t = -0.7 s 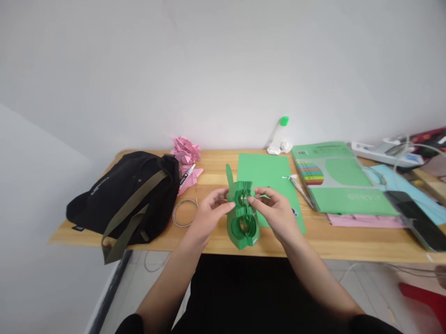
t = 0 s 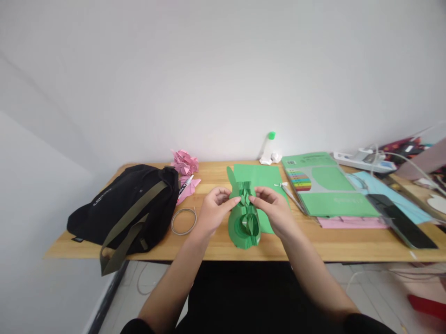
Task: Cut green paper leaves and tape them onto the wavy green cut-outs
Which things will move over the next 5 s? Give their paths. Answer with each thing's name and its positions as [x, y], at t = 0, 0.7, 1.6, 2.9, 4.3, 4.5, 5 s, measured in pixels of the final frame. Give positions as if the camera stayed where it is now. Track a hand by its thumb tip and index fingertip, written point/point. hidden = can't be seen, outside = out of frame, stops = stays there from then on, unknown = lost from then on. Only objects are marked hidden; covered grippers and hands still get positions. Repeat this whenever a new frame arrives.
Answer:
wavy green cut-out with leaf tips: [244, 212] [239, 196] [239, 182] [240, 181] [213, 207] stops
left hand: [241, 198]/[231, 196] [225, 188]/[224, 185] [226, 175]/[226, 172] [227, 176]/[227, 174] [214, 211]/[211, 203] [214, 211]/[212, 205] [215, 219]/[214, 215]
right hand: [248, 196]/[252, 192] [252, 188]/[254, 183] [252, 174]/[255, 165] [248, 174]/[250, 166] [213, 193]/[218, 201] [213, 193]/[218, 199] [215, 196]/[216, 200]

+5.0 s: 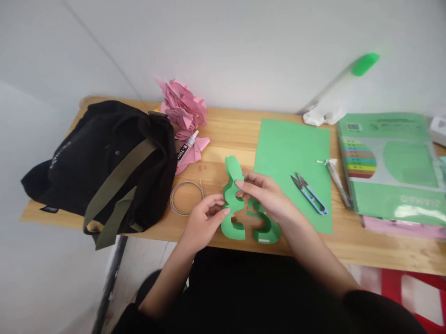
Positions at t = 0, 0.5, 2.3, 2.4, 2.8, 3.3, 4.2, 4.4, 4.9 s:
wavy green cut-out with leaf tips: [232, 200] [227, 195] [231, 187] stops
wavy green cut-out with white tape strips: [268, 221] [268, 221] [268, 221] [268, 221] [268, 221] [268, 221] [268, 221] [271, 213] [268, 176]
thin white tape roll: [187, 198] [187, 198] [187, 198] [188, 199] [220, 218] [251, 248] [188, 192] stops
left hand: [230, 210]/[229, 200] [226, 205]/[223, 194] [215, 214]/[211, 201] [200, 212]/[197, 208] [211, 242]/[212, 238] [237, 272]/[240, 274] [274, 248]/[272, 226] [274, 239]/[277, 222] [267, 192]/[267, 188]
right hand: [235, 183]/[234, 185] [261, 175]/[256, 164] unknown

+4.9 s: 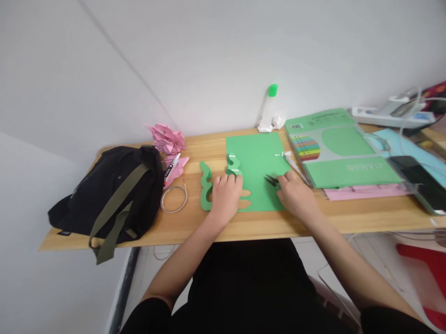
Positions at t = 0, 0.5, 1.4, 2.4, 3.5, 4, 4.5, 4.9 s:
wavy green cut-out with white tape strips: [234, 173] [230, 167] [223, 160] hidden hidden [223, 170] stops
blue thread snips: [277, 184] [281, 205] [284, 240] [392, 201] [300, 168] [294, 190] [303, 193] [290, 163]
green paper sheet: [257, 170] [261, 172] [264, 194] [281, 177] [244, 183] [261, 140] [286, 125] [225, 174]
left hand: [237, 186]/[238, 184] [256, 218]/[252, 205] [227, 173]/[232, 168] [257, 206]/[260, 191] [254, 204]/[247, 221] [270, 151]/[276, 150] [258, 134]/[265, 126] [225, 207]/[225, 209]
right hand: [285, 188]/[279, 184] [272, 207]/[276, 198] [286, 241]/[274, 229] [353, 196]/[336, 191] [292, 170]/[291, 169] [288, 191]/[280, 187] [295, 194]/[290, 187] [279, 172]/[278, 167]

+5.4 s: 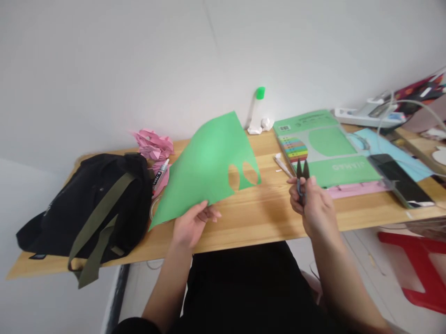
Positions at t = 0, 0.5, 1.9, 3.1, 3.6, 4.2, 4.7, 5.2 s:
blue thread snips: [302, 182] [231, 174] [282, 169] [284, 167] [281, 163] [288, 148] [319, 163] [282, 228]
green paper sheet: [206, 169] [175, 133] hidden [137, 125] [143, 126] [187, 143] [204, 150] [220, 152]
left hand: [209, 201]/[213, 209] [177, 184]/[177, 188] unknown
right hand: [303, 176]/[287, 183] [224, 178]/[224, 175] [281, 171]/[281, 171] [283, 168]/[276, 169] [282, 169]/[280, 172] [281, 154]/[282, 154] [321, 149]/[305, 178] [279, 216]/[275, 240]

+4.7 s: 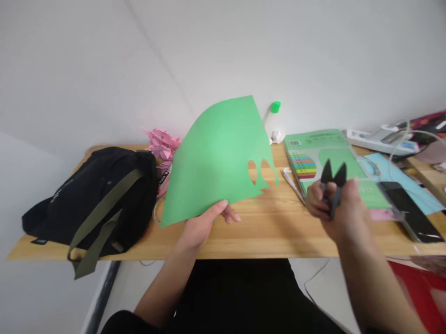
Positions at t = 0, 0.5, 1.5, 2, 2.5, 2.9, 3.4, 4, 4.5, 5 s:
blue thread snips: [332, 187] [288, 249] [273, 226] [276, 226] [278, 227] [280, 224] [281, 224] [282, 220] [311, 227] [289, 221]
green paper sheet: [217, 160] [233, 163] [235, 156] [237, 154] [241, 152] [243, 152] [244, 152] [246, 153] [228, 163] [249, 164]
left hand: [227, 199]/[232, 214] [242, 206]/[248, 220] [251, 206]/[254, 227] [250, 205]/[255, 222] [251, 208]/[254, 225] [251, 211]/[251, 233] [249, 212]/[247, 236] [248, 210]/[246, 233] [246, 201]/[250, 213] [251, 207]/[254, 215]
right hand: [336, 174]/[315, 199] [287, 237]/[279, 260] [275, 210]/[265, 230] [276, 212]/[268, 233] [279, 212]/[269, 233] [280, 211]/[271, 232] [281, 210]/[275, 233] [281, 205]/[273, 228] [313, 213]/[286, 228] [283, 201]/[272, 224]

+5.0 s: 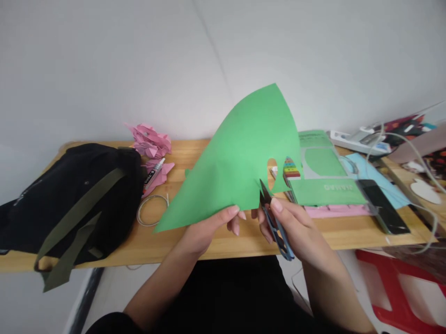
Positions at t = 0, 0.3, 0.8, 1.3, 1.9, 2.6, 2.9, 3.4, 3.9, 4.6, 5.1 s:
blue thread snips: [275, 219] [277, 210] [281, 213] [283, 217] [288, 231] [279, 233] [276, 250] [272, 279] [279, 260] [265, 240] [263, 236]
green paper sheet: [237, 162] [235, 165] [239, 169] [252, 169] [263, 178] [278, 201] [287, 215] [278, 207] [274, 206] [269, 203] [266, 199]
left hand: [239, 206]/[242, 214] [244, 212]/[240, 235] [245, 217]/[247, 231] [242, 221]/[240, 234] [233, 237]/[227, 250] [226, 205]/[225, 200] [258, 225]/[249, 235] [243, 193]/[243, 206] [253, 216]/[255, 226] [252, 216]/[251, 233] [254, 216]/[249, 234]
right hand: [270, 200]/[260, 223] [273, 191]/[271, 224] [278, 193]/[276, 220] [279, 199]/[283, 232] [281, 217]/[301, 254] [273, 220]/[283, 253] unknown

